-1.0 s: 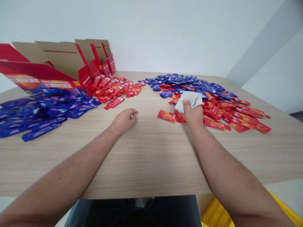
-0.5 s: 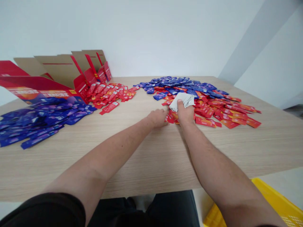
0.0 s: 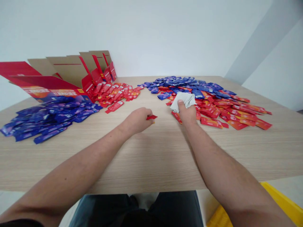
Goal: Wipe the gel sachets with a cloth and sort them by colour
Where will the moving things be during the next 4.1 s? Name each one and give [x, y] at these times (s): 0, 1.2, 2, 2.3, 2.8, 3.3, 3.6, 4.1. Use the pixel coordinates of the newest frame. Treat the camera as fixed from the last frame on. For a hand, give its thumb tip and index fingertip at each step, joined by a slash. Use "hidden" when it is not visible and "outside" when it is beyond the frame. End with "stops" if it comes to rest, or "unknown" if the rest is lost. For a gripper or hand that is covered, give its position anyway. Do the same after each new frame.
folded white cloth: [183, 101] [150, 127] [154, 122] [149, 126] [160, 118] [167, 110] [151, 125] [152, 122]
red gel sachet: [151, 117] [143, 134] [145, 129] [142, 135] [147, 125] [147, 125] [141, 130] [145, 131]
left hand: [152, 120]/[149, 121] [143, 129]/[141, 129] [143, 128]/[139, 129] [143, 128]/[139, 129] [140, 126]/[138, 126] [133, 129]/[138, 127] [141, 132]/[141, 131] [140, 131]/[139, 130]
right hand: [180, 101]/[180, 100] [150, 124]/[155, 125] [152, 123]/[157, 125] [150, 124]/[155, 125] [157, 120]/[163, 121] [163, 111]/[167, 107] [149, 124]/[153, 124] [151, 124]/[156, 125]

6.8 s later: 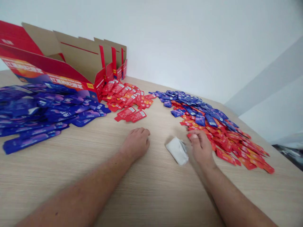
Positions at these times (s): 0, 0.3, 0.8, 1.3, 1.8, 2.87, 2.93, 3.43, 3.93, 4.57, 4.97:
blue gel sachet: [178, 113] [174, 111] [169, 108] [164, 105] [165, 124] [164, 128] stops

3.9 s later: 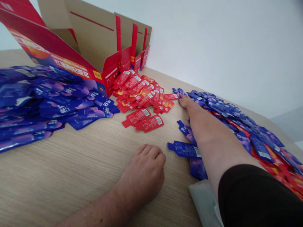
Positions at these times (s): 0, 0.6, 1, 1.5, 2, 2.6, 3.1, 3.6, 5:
folded white cloth: [205, 203] [205, 203] [205, 203] [205, 203] [205, 203] [205, 203] [205, 203] outside [274, 194]
blue gel sachet: [186, 149] [186, 149] [186, 149] [186, 149] [186, 149] [192, 190] outside stops
blue gel sachet: [177, 92] [177, 92] [179, 95] [181, 100] [181, 115] [190, 154] [206, 192] stops
left hand: [160, 167]/[163, 166] [160, 167]/[162, 165] [160, 167]/[163, 164] [160, 166]/[162, 165] [161, 165]/[162, 162] [162, 163]/[162, 158] [161, 162]/[162, 156] [161, 163]/[162, 156] [187, 208]/[194, 191]
right hand: [179, 98]/[180, 94] [183, 106]/[184, 104] [176, 99]/[178, 95] [176, 105]/[178, 101] [177, 125]/[177, 117] [189, 169]/[185, 152] outside/[239, 201] outside [271, 193]/[266, 171]

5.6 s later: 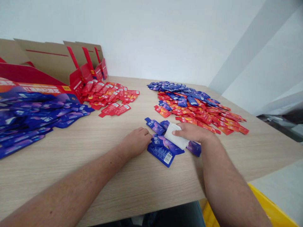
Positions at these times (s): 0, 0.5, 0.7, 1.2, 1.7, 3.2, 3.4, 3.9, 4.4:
folded white cloth: [177, 136] [173, 131] [172, 130] [160, 135] [157, 130] [153, 128] [169, 118] [154, 128] [166, 124]
blue gel sachet: [162, 142] [159, 137] [158, 136] [151, 137] [147, 124] [146, 135] [150, 127] [147, 135] [153, 129]
left hand: [150, 142]/[151, 140] [148, 139]/[148, 140] [148, 141]/[149, 141] [147, 143]/[149, 142] [144, 127]/[142, 132] [148, 131]/[144, 133] [146, 129]/[142, 130] [147, 131]/[143, 132] [145, 140]/[147, 137]
right hand: [171, 135]/[173, 134] [170, 129]/[167, 129] [169, 127]/[167, 126] [157, 135]/[157, 131] [156, 129]/[156, 125] [156, 124]/[160, 122] [166, 117]/[169, 115] [158, 122]/[161, 120] [169, 118]/[158, 122]

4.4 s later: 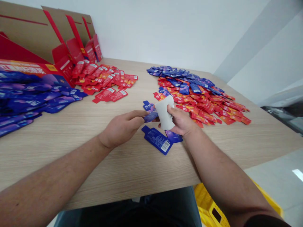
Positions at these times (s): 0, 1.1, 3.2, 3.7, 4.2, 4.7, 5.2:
folded white cloth: [165, 112] [157, 111] [168, 108] [169, 107] [170, 106] stops
blue gel sachet: [151, 117] [147, 122] outside [35, 121] [47, 123] [32, 111] [36, 115]
left hand: [141, 128]/[144, 124] [146, 121]/[139, 121] outside outside [57, 134]/[56, 126] [42, 122]/[28, 116] [118, 136]/[122, 131]
right hand: [168, 104]/[157, 109] [158, 109]/[161, 109] [167, 105]/[171, 104] [168, 105]/[171, 103] [168, 104]/[172, 103] [169, 104]/[172, 103] [169, 102]/[172, 101]

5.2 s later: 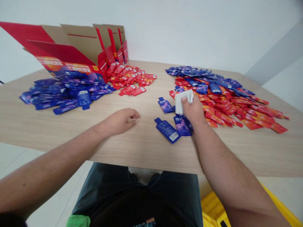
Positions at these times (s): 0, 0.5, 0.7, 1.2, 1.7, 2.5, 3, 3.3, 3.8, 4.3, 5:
folded white cloth: [184, 101] [183, 101] [183, 100] [176, 103] [173, 107] [169, 108] [181, 102] [173, 107] [168, 110] [162, 116] [176, 110]
blue gel sachet: [168, 131] [168, 132] [168, 131] [157, 118] [154, 114] [155, 114] [160, 117] [159, 119] [156, 115] [153, 116] [136, 102]
left hand: [135, 121]/[139, 119] [159, 133]/[161, 121] [157, 127]/[157, 123] [151, 114]/[148, 113] [149, 112]/[145, 110] [149, 112]/[145, 110] [149, 116]/[150, 114] [149, 118]/[153, 117] [152, 116]/[151, 113] [152, 117]/[150, 113] [129, 103]/[128, 99]
right hand: [183, 98]/[186, 98] [182, 98]/[185, 98] [182, 98]/[185, 97] [173, 100]/[176, 99] [168, 107]/[172, 104] [166, 109]/[170, 105] [180, 100]/[183, 98] [170, 105]/[172, 103] [165, 109]/[169, 107] [165, 112]/[169, 111] [173, 108]/[178, 108]

